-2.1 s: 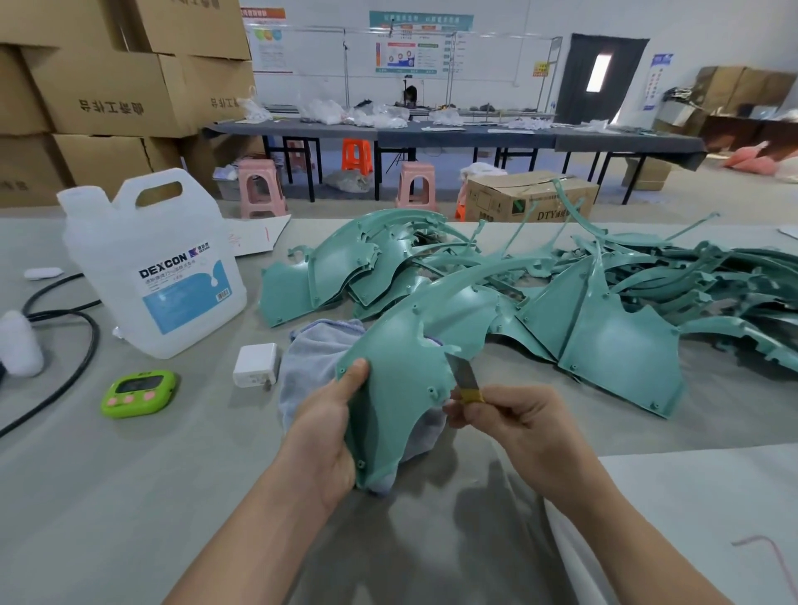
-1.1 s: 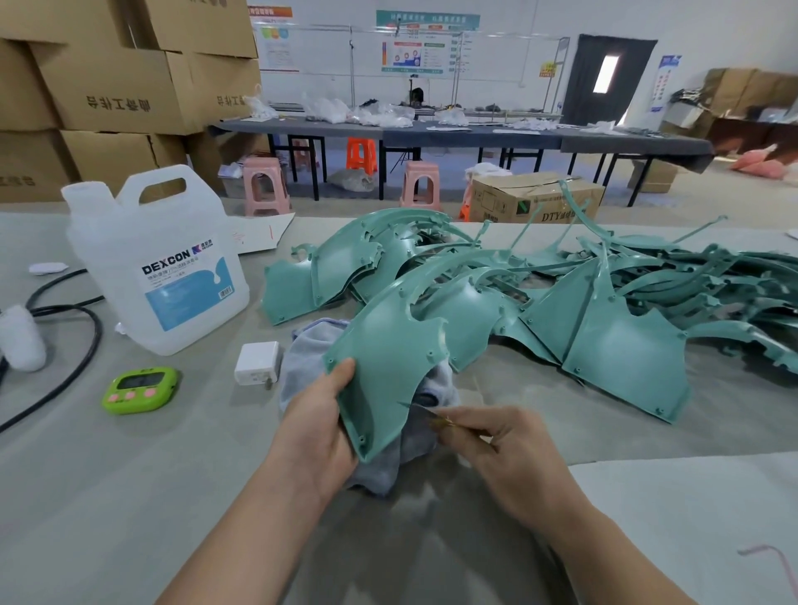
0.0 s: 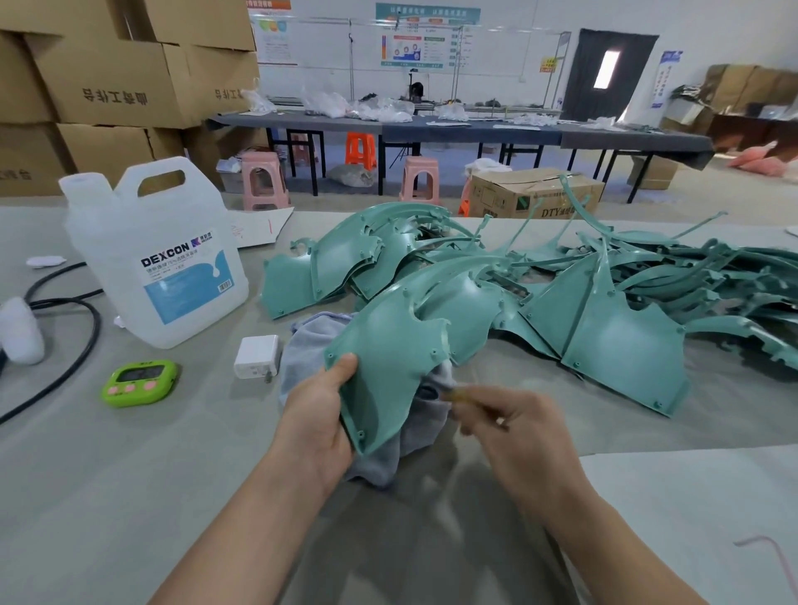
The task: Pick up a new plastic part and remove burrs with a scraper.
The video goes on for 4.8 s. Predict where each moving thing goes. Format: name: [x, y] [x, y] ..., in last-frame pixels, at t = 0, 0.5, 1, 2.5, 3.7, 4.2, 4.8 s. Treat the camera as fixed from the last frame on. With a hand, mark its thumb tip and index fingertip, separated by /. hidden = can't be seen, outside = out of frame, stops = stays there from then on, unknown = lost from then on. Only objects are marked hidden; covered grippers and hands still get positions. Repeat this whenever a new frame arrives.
green plastic part: [385, 354] [428, 377] [419, 346] [405, 344] [404, 379] [461, 350] [457, 426]
yellow-handled scraper knife: [451, 394] [507, 353] [547, 344] [508, 349] [527, 390] [535, 408] [535, 408]
left hand: [358, 355]/[374, 359] [400, 389]/[402, 366] [367, 364]/[372, 340] [367, 365]/[367, 344] [372, 356]/[376, 330] [429, 363]/[441, 344] [432, 384]/[414, 335]
right hand: [453, 402]/[436, 393] [493, 373]/[471, 374] [530, 364]/[515, 368] [499, 367]/[482, 384] [536, 391]/[541, 421] [426, 404]/[430, 344] [472, 436]/[449, 403]

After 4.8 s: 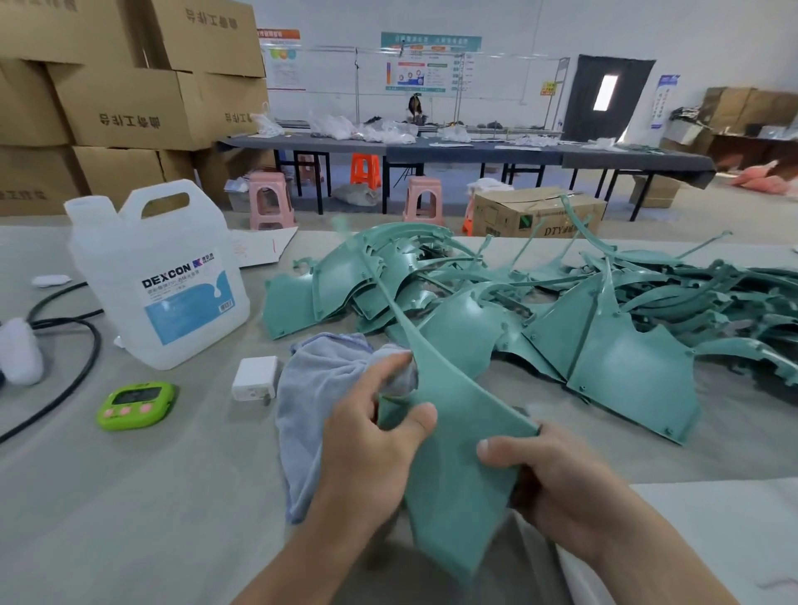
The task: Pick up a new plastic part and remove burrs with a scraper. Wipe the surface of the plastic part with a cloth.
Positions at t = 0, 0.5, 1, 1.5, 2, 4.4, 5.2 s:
green plastic part: [459, 455] [436, 426] [483, 387] [465, 428] [426, 482] [489, 447] hidden
blue-grey cloth: [318, 399] [318, 399] [371, 385] [419, 393] [399, 389] [348, 423] [333, 362]
left hand: [432, 410]/[414, 359] [399, 391]/[419, 391] [368, 380]/[353, 347] [422, 399]/[413, 382] [394, 414]/[380, 387] [322, 356]/[336, 370] outside
right hand: [474, 466]/[451, 430] [455, 426]/[488, 364] [520, 401]/[503, 388] [456, 454]/[440, 448] [433, 492]/[415, 485] [512, 416]/[496, 428] outside

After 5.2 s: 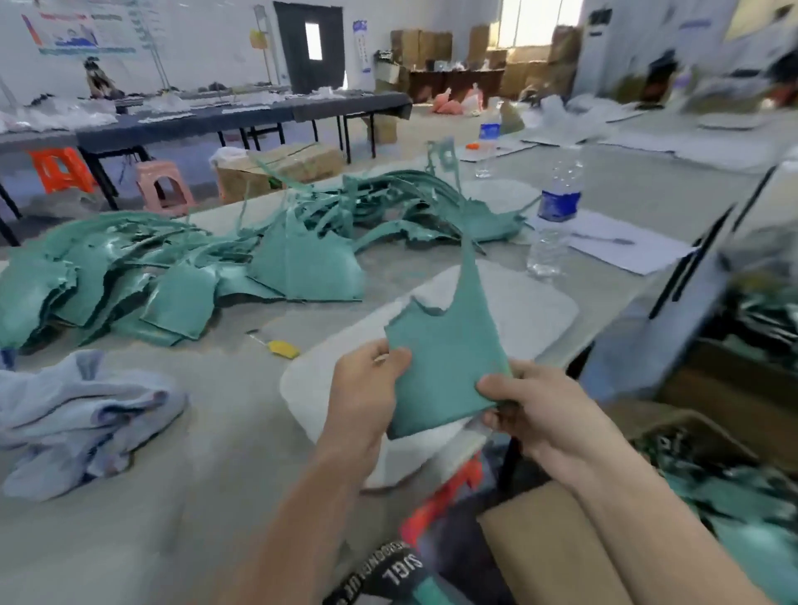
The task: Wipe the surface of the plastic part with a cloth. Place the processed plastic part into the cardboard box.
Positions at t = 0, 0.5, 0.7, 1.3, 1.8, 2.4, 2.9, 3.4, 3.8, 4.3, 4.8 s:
green plastic part: [446, 355] outside outside outside hidden hidden hidden hidden hidden hidden hidden
green plastic part: [182, 299] [182, 299] [182, 299] [182, 299] [182, 299] [182, 299] [171, 280] [196, 302] [188, 269] [69, 343] [68, 370]
left hand: [403, 354]/[416, 359] [746, 529]/[731, 539] [774, 552]/[741, 551] [637, 395]/[636, 421] [235, 325]/[236, 349] [113, 382]/[109, 348] [133, 381]/[96, 344] [149, 402]/[156, 390] [147, 388]/[84, 330] [63, 359]/[77, 390] [65, 379]/[63, 380]
right hand: [472, 390]/[462, 384] outside outside [610, 412]/[590, 417] [250, 357]/[218, 364] [168, 341]/[184, 281] [195, 264]/[174, 262] [211, 291]/[219, 264] [211, 260]/[211, 238] [247, 298]/[249, 305] [295, 336]/[306, 346]

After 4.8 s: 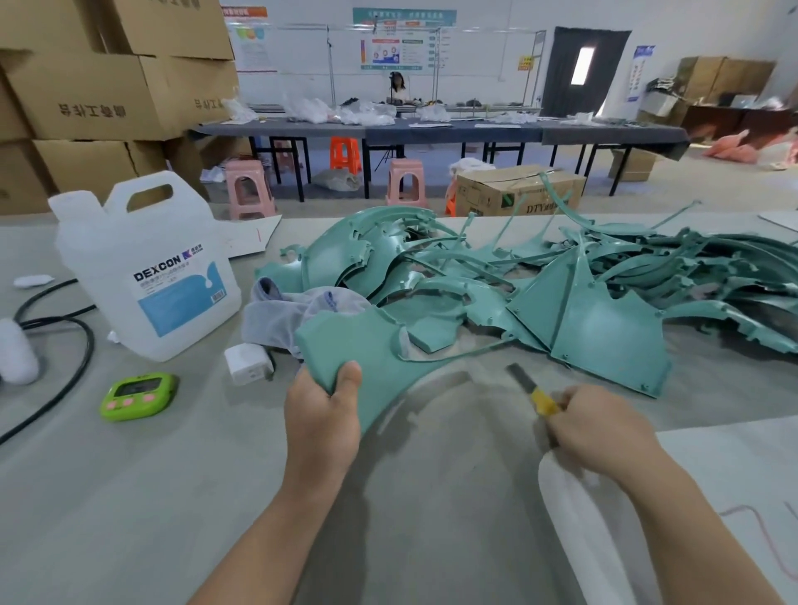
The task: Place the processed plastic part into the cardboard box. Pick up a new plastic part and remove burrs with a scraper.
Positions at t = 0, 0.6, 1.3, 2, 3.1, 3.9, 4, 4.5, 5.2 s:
green plastic part: [357, 355] [409, 366] [399, 370] [406, 364] [400, 358] stops
yellow-handled scraper knife: [536, 395] [405, 375] [448, 363] [468, 355] [464, 359] [463, 353] [456, 359] [465, 366] [483, 358]
left hand: [350, 362]/[350, 364] [398, 387]/[400, 400] [386, 395]/[365, 432] [386, 392]/[361, 432] [384, 385]/[359, 425] [383, 387]/[360, 427] [383, 388]/[360, 425] [382, 384]/[361, 420] [382, 384]/[363, 417]
right hand: [555, 410]/[563, 429] [416, 395]/[440, 414] [462, 383]/[487, 414] [477, 378]/[493, 407] [463, 386]/[468, 406] [458, 384]/[455, 401] [453, 390]/[448, 408] [462, 393]/[455, 411] [480, 385]/[469, 399]

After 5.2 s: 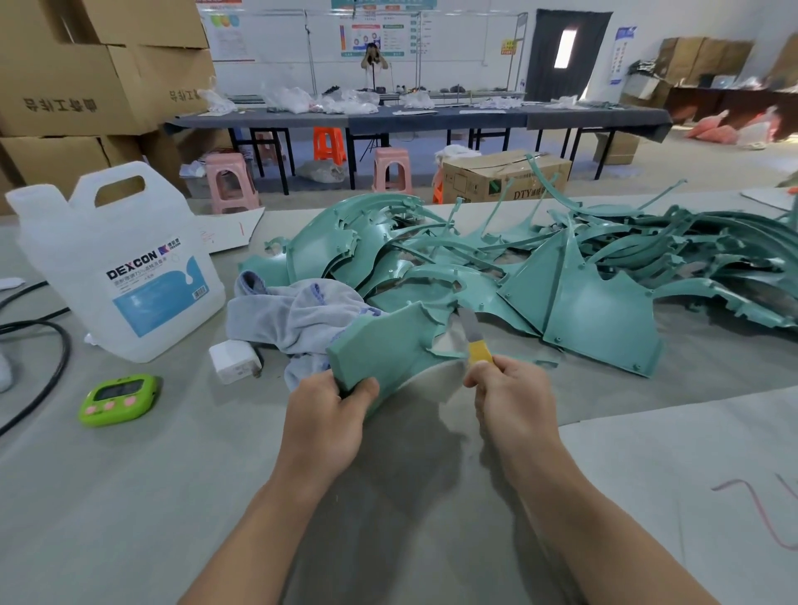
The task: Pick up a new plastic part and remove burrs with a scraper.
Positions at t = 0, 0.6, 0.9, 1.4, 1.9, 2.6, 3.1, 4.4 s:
green plastic part: [387, 349] [385, 374] [383, 373] [383, 378] [377, 350] [370, 363] [375, 364] [360, 349]
yellow-handled scraper knife: [476, 344] [447, 366] [455, 359] [453, 376] [459, 367] [553, 314] [508, 322] [471, 340]
left hand: [374, 376]/[356, 410] [369, 383]/[372, 373] [364, 381]/[366, 372] [367, 384]/[368, 378] [368, 374]/[354, 406] [364, 377]/[354, 367] [355, 381]/[357, 361] [304, 353]/[326, 362]
right hand: [474, 372]/[464, 387] [462, 377]/[472, 406] [471, 368]/[481, 397] [469, 387]/[475, 407] [470, 379]/[478, 410] [556, 336]/[566, 366] [513, 344]/[509, 365] [481, 356]/[475, 375]

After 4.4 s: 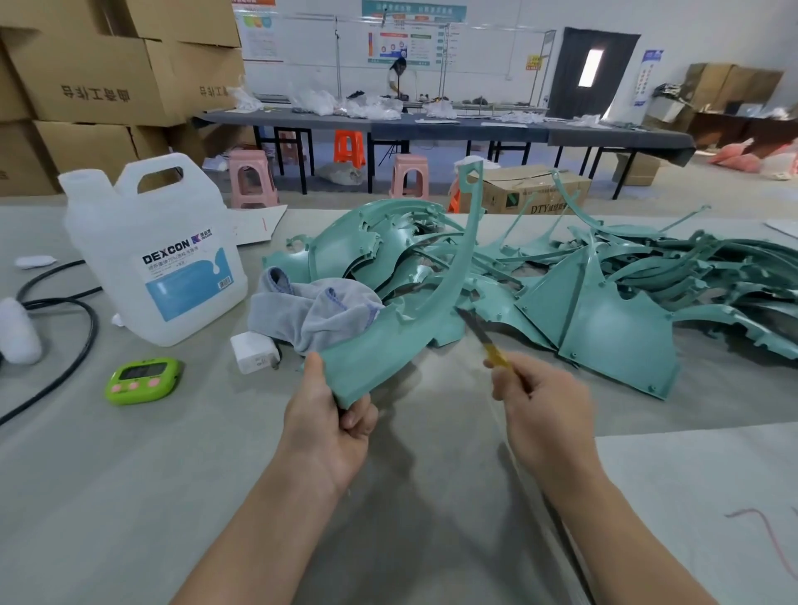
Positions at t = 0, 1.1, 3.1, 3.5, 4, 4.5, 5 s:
green plastic part: [380, 349] [385, 370] [546, 384] [296, 246] [409, 364] [404, 353] [406, 349]
yellow-handled scraper knife: [490, 348] [572, 331] hidden [573, 318] [508, 346] [467, 369] [468, 365]
left hand: [326, 349]/[347, 359] [352, 349]/[367, 356] [479, 430]/[504, 338] [302, 286]/[305, 265] [368, 406]/[391, 357] [358, 392]/[384, 347] [364, 386]/[381, 337]
right hand: [499, 364]/[492, 383] [559, 355]/[560, 385] [523, 335]/[470, 332] [549, 328]/[534, 329] [501, 372]/[483, 368] [475, 390]/[460, 399] [474, 387]/[461, 397]

